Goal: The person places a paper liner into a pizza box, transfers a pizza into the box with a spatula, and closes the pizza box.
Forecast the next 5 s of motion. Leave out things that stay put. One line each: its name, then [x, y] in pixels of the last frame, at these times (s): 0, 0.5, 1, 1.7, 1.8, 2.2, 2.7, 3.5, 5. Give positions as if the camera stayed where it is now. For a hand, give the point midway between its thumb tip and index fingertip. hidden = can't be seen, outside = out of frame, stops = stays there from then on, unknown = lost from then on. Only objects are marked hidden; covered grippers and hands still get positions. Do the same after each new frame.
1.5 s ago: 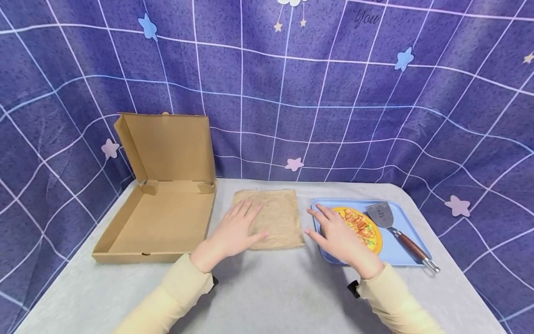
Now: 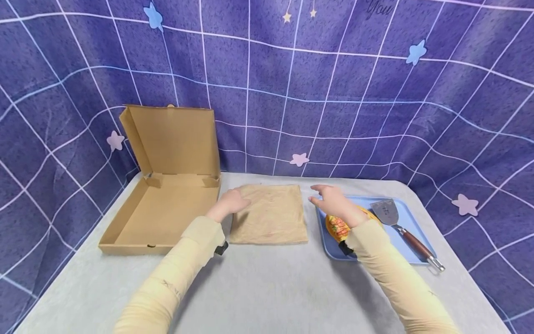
brown paper liner: [270, 213] [270, 213] [271, 213] [271, 213] [271, 213] [271, 209] [272, 201] [262, 192] [214, 194]
left hand: [241, 197] [240, 201] [231, 207] [230, 206] [230, 206] [229, 200] [231, 191] [219, 183] [171, 187]
right hand: [305, 192] [294, 200] [297, 209] [298, 211] [298, 211] [297, 207] [299, 199] [289, 189] [247, 191]

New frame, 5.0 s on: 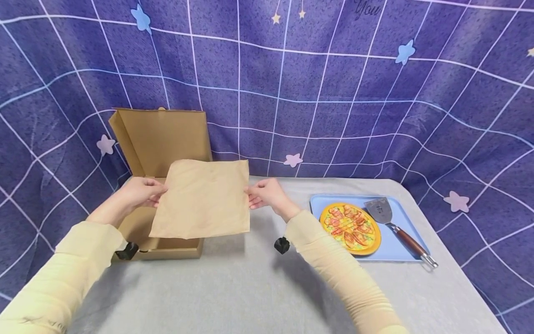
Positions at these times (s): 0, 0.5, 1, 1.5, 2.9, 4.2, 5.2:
brown paper liner: [204, 198] [192, 201] [181, 205] [175, 208] [169, 211] [167, 218] [157, 217]
left hand: [163, 191] [151, 198] [141, 201] [136, 203] [129, 206] [122, 208] unknown
right hand: [240, 193] [226, 197] [213, 199] [203, 204] [196, 208] [196, 208] [204, 203]

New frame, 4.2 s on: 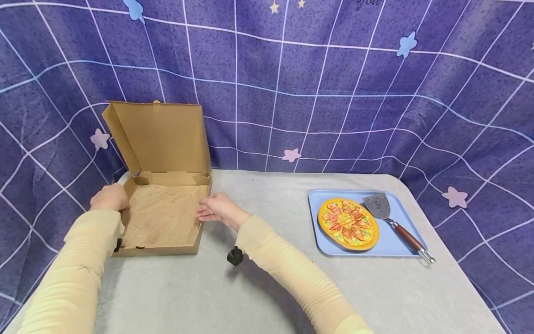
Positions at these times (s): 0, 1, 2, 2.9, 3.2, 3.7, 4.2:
brown paper liner: [162, 215] [151, 215] stops
right hand: [193, 204] [201, 199] [248, 183] [306, 180] [323, 184] [348, 191] [363, 197]

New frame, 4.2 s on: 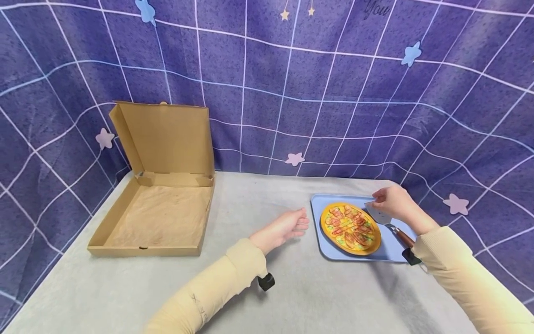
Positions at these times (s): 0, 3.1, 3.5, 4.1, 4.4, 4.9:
metal spatula with wooden handle: [396, 231] hidden hidden [426, 213] [428, 216] [419, 219]
left hand: [300, 214] [311, 228] stops

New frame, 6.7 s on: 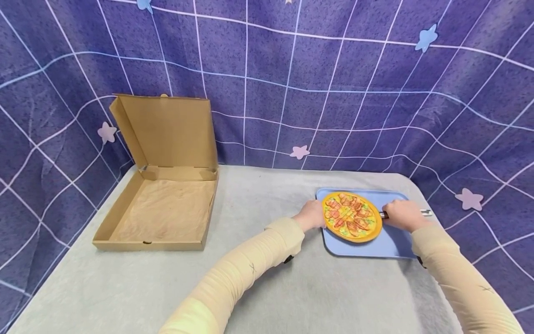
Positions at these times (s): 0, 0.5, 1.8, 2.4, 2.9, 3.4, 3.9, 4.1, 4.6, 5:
toy pizza: [351, 216] [352, 216] [352, 206] [350, 200] [342, 191] [334, 182] [320, 176] [315, 174] [297, 170] [285, 168]
metal spatula with wooden handle: [385, 214] [387, 216] [388, 211] [388, 203] [380, 194] [373, 185] [360, 179] [355, 177] [339, 173] [327, 170]
left hand: [318, 219] [319, 219] [317, 223] [315, 222] [303, 202] [291, 186] [278, 175] [273, 173] [255, 167] [237, 166]
right hand: [381, 218] [381, 221] [381, 216] [381, 210] [373, 201] [366, 192] [353, 187] [350, 184] [335, 179] [322, 176]

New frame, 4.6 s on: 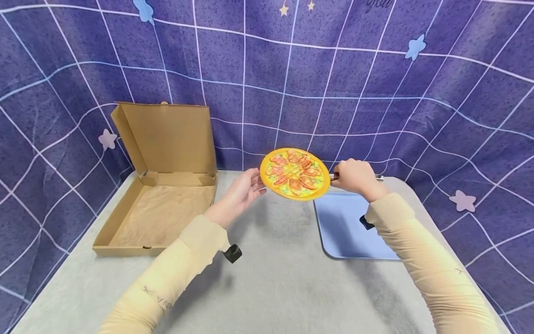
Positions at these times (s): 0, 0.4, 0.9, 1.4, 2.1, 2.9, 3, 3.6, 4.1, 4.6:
toy pizza: [295, 173] [283, 171] [263, 172] [246, 173] [218, 186] [196, 198] [194, 198] [186, 202] [183, 205] [179, 208]
metal spatula with wooden handle: [335, 176] [323, 173] [305, 172] [288, 174] [261, 183] [237, 196] [235, 196] [224, 200] [219, 201] [217, 202]
left hand: [253, 171] [235, 170] [214, 171] [193, 173] [173, 181] unknown
right hand: [331, 182] [318, 180] [302, 177] [287, 179] [261, 186] [237, 199] [234, 200] [224, 200] [218, 199] [213, 202]

